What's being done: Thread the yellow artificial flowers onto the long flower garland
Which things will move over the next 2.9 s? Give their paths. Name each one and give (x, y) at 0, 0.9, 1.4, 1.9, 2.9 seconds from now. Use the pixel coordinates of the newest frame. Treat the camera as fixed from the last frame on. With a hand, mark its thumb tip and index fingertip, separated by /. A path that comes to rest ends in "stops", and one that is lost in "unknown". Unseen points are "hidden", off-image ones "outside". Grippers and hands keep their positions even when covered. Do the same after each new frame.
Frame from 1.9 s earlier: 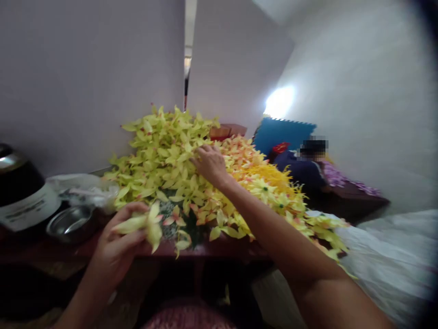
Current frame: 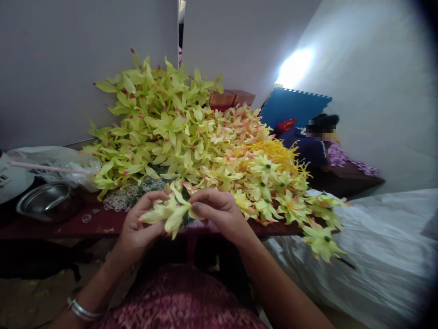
yellow artificial flower head: (164, 214) (168, 218) (170, 213) (170, 227) (169, 221)
left hand: (175, 221)/(168, 199) (176, 225)/(168, 187) (179, 219)/(169, 186) (183, 229)/(174, 194) (179, 226)/(174, 195)
right hand: (192, 208)/(189, 208) (184, 216)/(179, 219) (190, 223)/(179, 207) (190, 230)/(171, 222) (185, 227)/(167, 214)

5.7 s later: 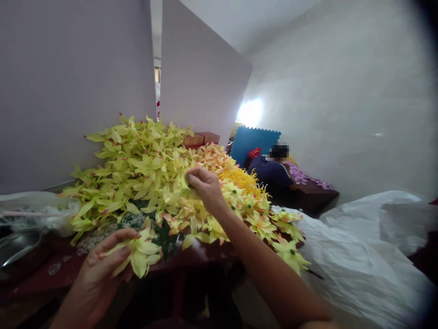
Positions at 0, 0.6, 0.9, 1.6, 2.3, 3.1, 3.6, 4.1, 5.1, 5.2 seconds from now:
yellow artificial flower head: (140, 251) (146, 260) (150, 259) (153, 262) (148, 256) (148, 261) (152, 260) (149, 257) (153, 259) (154, 260)
yellow-green fabric petal layer: (181, 183) (199, 225) (186, 253) (167, 250) hidden hidden hidden hidden hidden hidden
left hand: (139, 243)/(137, 234) (152, 264)/(147, 237) (156, 265)/(150, 237) (160, 269)/(152, 243) (155, 265)/(145, 239) (153, 268)/(143, 243) (155, 268)/(149, 252) (153, 259)/(147, 246) (162, 256)/(155, 247) (164, 256)/(155, 248)
right hand: (187, 176)/(188, 179) (207, 221)/(207, 218) (193, 230)/(193, 230) (171, 231)/(171, 232) (163, 241)/(159, 238) (160, 239)/(160, 225) (164, 238)/(162, 230) (159, 272)/(158, 253) (168, 259)/(162, 268) (169, 260)/(162, 272)

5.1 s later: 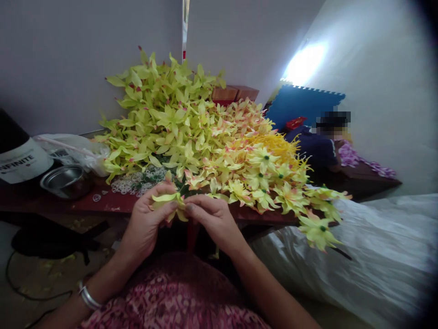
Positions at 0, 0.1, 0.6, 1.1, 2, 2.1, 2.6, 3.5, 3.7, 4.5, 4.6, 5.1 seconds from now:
yellow artificial flower head: (172, 203) (173, 204) (177, 206) (179, 206) (175, 206) (176, 203) (175, 194) (172, 201) (176, 199) (177, 197) (178, 197) (182, 200)
pink-tipped yellow petal layer: hidden hidden (197, 182) (197, 182) (195, 186) (201, 182) (194, 191) (185, 200) (187, 196) (186, 200) (187, 200) (189, 205)
left hand: (181, 202)/(174, 194) (182, 202)/(174, 195) (187, 206)/(178, 198) (189, 206)/(180, 198) (187, 206)/(182, 193) (182, 202)/(176, 186) (178, 179)/(175, 179) (184, 190)/(176, 188) (185, 188)/(175, 186) (187, 187)/(182, 186) (188, 188)/(182, 186) (192, 193)/(185, 192)
right hand: (187, 205)/(181, 212) (187, 206)/(181, 215) (186, 214)/(184, 212) (188, 215)/(187, 213) (205, 199)/(199, 205) (212, 192)/(207, 195) (200, 196)/(197, 198) (191, 187)/(191, 194) (191, 185)/(190, 191) (187, 191)/(179, 189) (186, 192)/(179, 190) (190, 194)/(188, 193)

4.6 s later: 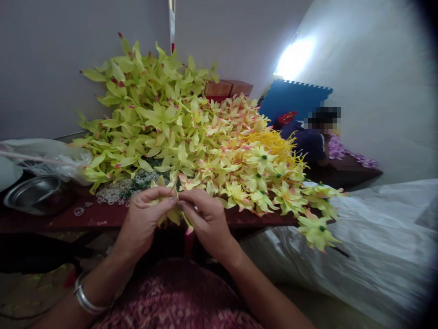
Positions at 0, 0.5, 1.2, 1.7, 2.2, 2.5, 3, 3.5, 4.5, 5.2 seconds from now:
yellow artificial flower head: (171, 210) (176, 213) (181, 211) (182, 212) (182, 214) (182, 213) (185, 214) (180, 215) (178, 215) (149, 198)
pink-tipped yellow petal layer: (181, 212) (184, 217) (186, 220) (188, 222) (188, 226) (188, 226) (189, 228) (186, 226) (183, 224) (199, 189)
left hand: (183, 199)/(176, 197) (187, 204)/(179, 202) (188, 203)/(178, 202) (190, 206)/(180, 206) (188, 210)/(181, 209) (189, 211)/(181, 209) (187, 210)/(181, 211) (193, 215)/(188, 212) (183, 210)/(176, 209) (149, 192)/(135, 183)
right hand: (180, 203)/(173, 202) (185, 206)/(183, 204) (192, 206)/(190, 202) (194, 208)/(191, 204) (194, 211)/(192, 207) (194, 212)/(194, 209) (195, 212)/(195, 210) (194, 213)/(190, 215) (192, 209)/(186, 212) (216, 177)/(214, 180)

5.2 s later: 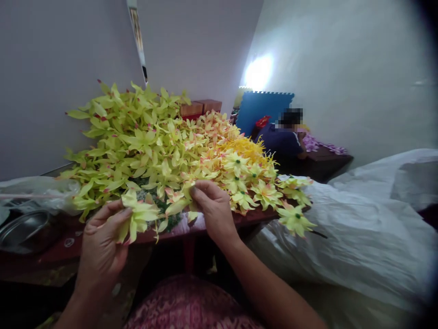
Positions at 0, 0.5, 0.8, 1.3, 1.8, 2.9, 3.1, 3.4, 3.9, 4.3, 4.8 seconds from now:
yellow artificial flower head: (137, 216) (122, 224) (124, 226) (144, 228) (150, 230) (148, 221) (145, 222) (141, 220) (141, 222) (149, 227) (152, 224)
left hand: (136, 210)/(123, 204) (121, 216)/(110, 208) (127, 219)/(123, 214) (144, 222)/(141, 219) (154, 231)/(151, 210) (156, 225)/(145, 208) (155, 224)/(141, 206) (155, 225)/(137, 206) (148, 225)/(135, 206) (151, 231)/(141, 217) (153, 228)/(144, 218)
right hand: (192, 188)/(192, 190) (160, 152)/(153, 147) (131, 231)/(125, 217) (164, 213)/(163, 213) (185, 195)/(181, 191) (169, 220)/(155, 218) (167, 227)/(150, 220) (162, 235)/(149, 222) (152, 246)/(151, 226) (162, 211)/(156, 209) (174, 214)/(164, 209)

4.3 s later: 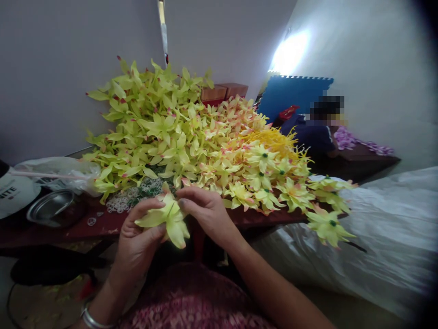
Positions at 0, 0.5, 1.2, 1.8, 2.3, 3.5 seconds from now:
yellow artificial flower head: (168, 218) (170, 215) (158, 208) (161, 206) (123, 231) (88, 227)
left hand: (170, 222)/(160, 206) (172, 219)/(163, 207) (176, 216)/(157, 186) (162, 213)/(157, 191) (140, 226)/(137, 217) (94, 223)/(82, 223)
right hand: (180, 201)/(175, 198) (194, 206)/(184, 201) (171, 232)/(166, 213) (168, 227)/(161, 212) (153, 236)/(131, 229) (61, 172)/(64, 176)

